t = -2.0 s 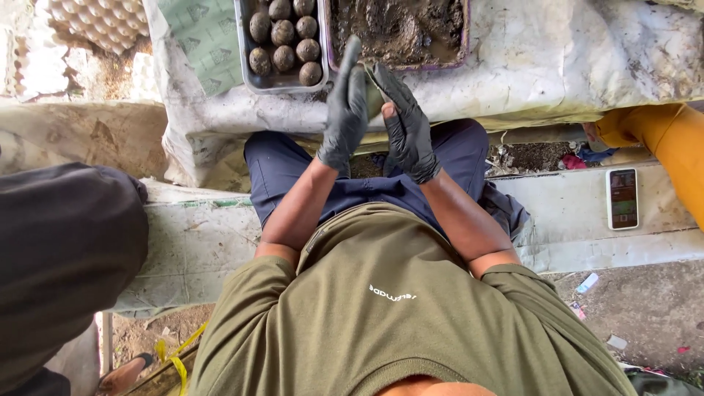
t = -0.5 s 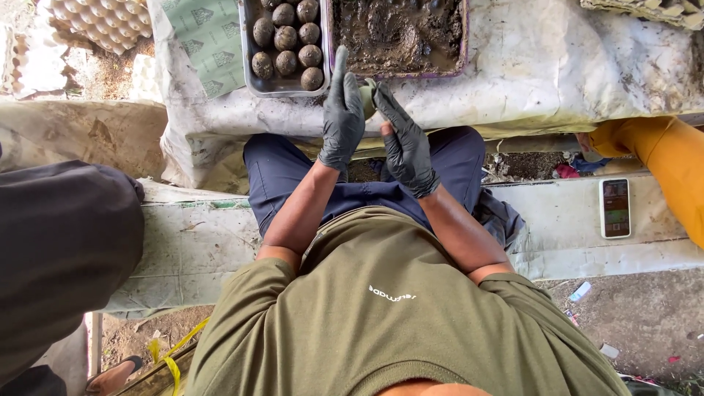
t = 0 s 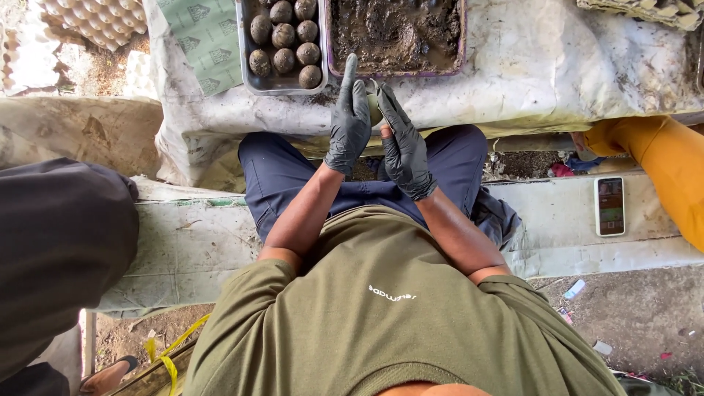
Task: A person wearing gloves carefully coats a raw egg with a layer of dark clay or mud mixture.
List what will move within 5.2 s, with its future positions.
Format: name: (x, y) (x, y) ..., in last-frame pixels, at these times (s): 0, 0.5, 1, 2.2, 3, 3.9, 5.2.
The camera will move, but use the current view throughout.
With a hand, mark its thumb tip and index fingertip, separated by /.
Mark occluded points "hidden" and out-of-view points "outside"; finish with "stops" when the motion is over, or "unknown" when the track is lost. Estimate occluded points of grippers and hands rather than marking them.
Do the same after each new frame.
pale green egg: (372, 106) (368, 105) (376, 114) (377, 109) (380, 117) (361, 96) (374, 117)
left hand: (358, 85)/(353, 57) (359, 82)/(351, 55) (361, 87)/(351, 56) (360, 82)/(356, 55) (379, 93)/(362, 60) (348, 73)/(345, 48) (370, 90)/(364, 59)
right hand: (383, 129)/(381, 100) (380, 127)/(378, 96) (387, 115)/(380, 99) (393, 114)/(387, 104) (395, 106)/(382, 107) (379, 129)/(371, 99) (389, 123)/(381, 100)

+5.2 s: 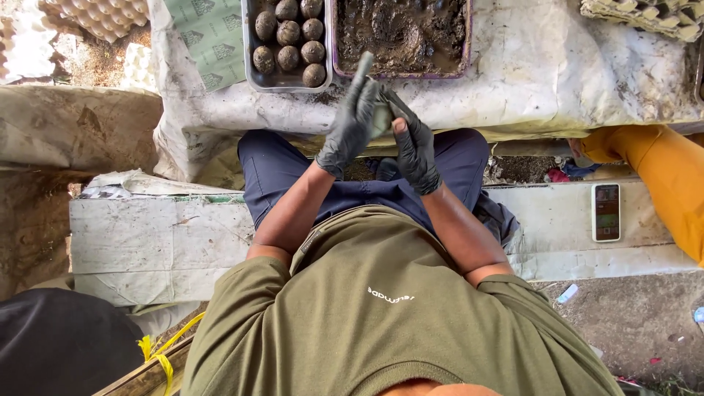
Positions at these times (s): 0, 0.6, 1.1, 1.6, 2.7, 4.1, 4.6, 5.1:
pale green egg: (378, 117) (370, 101) (372, 98) (386, 115) (386, 90) (386, 112) (366, 92) (386, 108)
small green sandpaper piece: (386, 103) (382, 94) (382, 94) (396, 90) (396, 77) (393, 83) (376, 88) (390, 88)
left hand: (375, 89)/(370, 57) (357, 75)/(363, 53) (361, 69)/(375, 79) (400, 96)/(397, 97) (385, 72)/(386, 50) (382, 85)/(381, 61) (363, 76)/(365, 56) (380, 86)/(374, 58)
right hand: (395, 122)/(386, 100) (393, 128)/(385, 100) (389, 127)/(386, 102) (405, 109)/(405, 89) (397, 107)/(401, 73) (399, 111)/(396, 84) (384, 124)/(382, 94) (397, 114)/(397, 84)

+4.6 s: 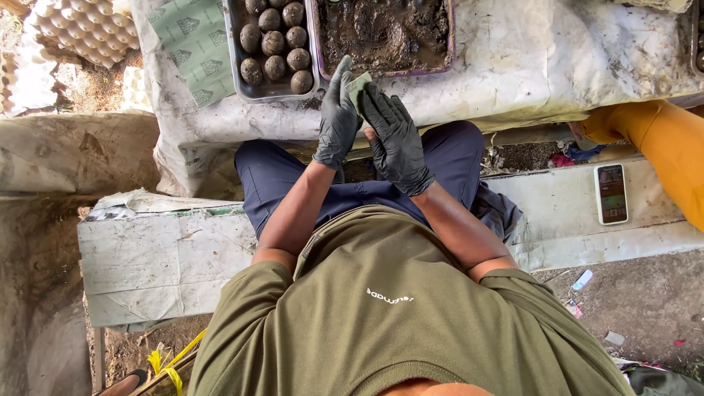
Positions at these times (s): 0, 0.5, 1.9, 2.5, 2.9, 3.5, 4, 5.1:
pale green egg: (352, 95) (373, 108) (362, 99) (380, 104) (383, 104) (365, 103) (374, 112) (360, 106)
small green sandpaper piece: (359, 89) (372, 88) (397, 90) (388, 83) (387, 84) (379, 95) (378, 96) (368, 95)
left hand: (348, 79)/(348, 59) (364, 88)/(356, 60) (365, 82)/(365, 82) (392, 104)/(370, 72) (401, 108)/(379, 71) (386, 108)/(366, 88) (375, 102)/(378, 92) (369, 97)/(367, 93)
right hand: (371, 125)/(365, 95) (381, 114)/(379, 84) (398, 107)/(398, 89) (395, 102)/(393, 79) (405, 100)/(396, 87) (383, 110)/(385, 92) (377, 120)/(380, 96) (372, 117)/(372, 95)

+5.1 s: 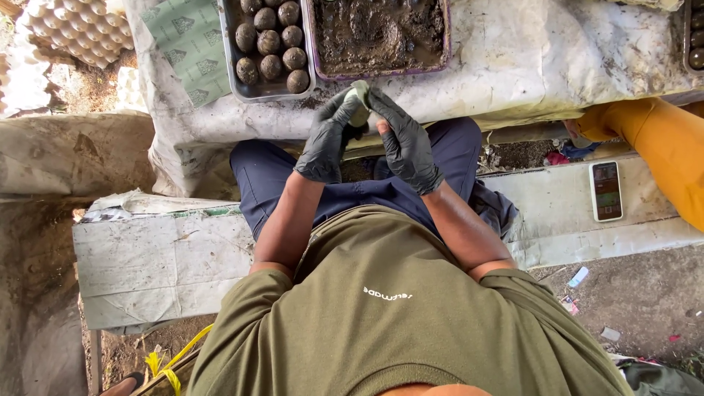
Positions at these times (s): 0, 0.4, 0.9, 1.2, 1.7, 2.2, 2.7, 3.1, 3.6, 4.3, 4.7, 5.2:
pale green egg: (356, 108) (362, 115) (360, 113) (358, 109) (363, 116) (375, 132) (373, 131) (373, 128) (370, 122) (363, 110) (364, 113) (367, 116)
small green sandpaper piece: (364, 97) (366, 101) (368, 100) (367, 97) (368, 98) (378, 110) (373, 106) (375, 108) (364, 98) (372, 98) (373, 98) (364, 93)
left hand: (366, 99)/(364, 95) (378, 102)/(371, 100) (369, 107)/(367, 100) (366, 104)/(364, 96) (374, 110)/(371, 102) (382, 122)/(378, 111) (386, 122)/(382, 112) (383, 122)/(378, 110) (377, 115)/(375, 106) (365, 105)/(365, 97) (371, 109)/(370, 98) (379, 112)/(375, 100)
right hand: (369, 119)/(369, 97) (366, 129)/(366, 108) (377, 129)/(376, 111) (369, 127)/(368, 108) (376, 124)/(374, 106) (378, 125)/(379, 109) (371, 118)/(368, 101) (372, 116)/(373, 99) (352, 133)/(365, 94) (365, 126)/(370, 104) (370, 122)/(372, 102) (370, 118)/(366, 91)

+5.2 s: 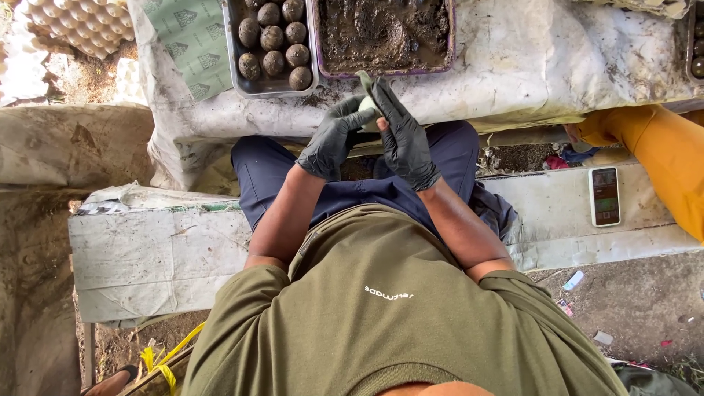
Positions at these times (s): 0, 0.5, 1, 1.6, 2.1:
right hand: (373, 115)/(370, 87) (357, 126)/(369, 89) (351, 133)/(362, 91) (359, 130)/(372, 92) (363, 137)/(377, 91)

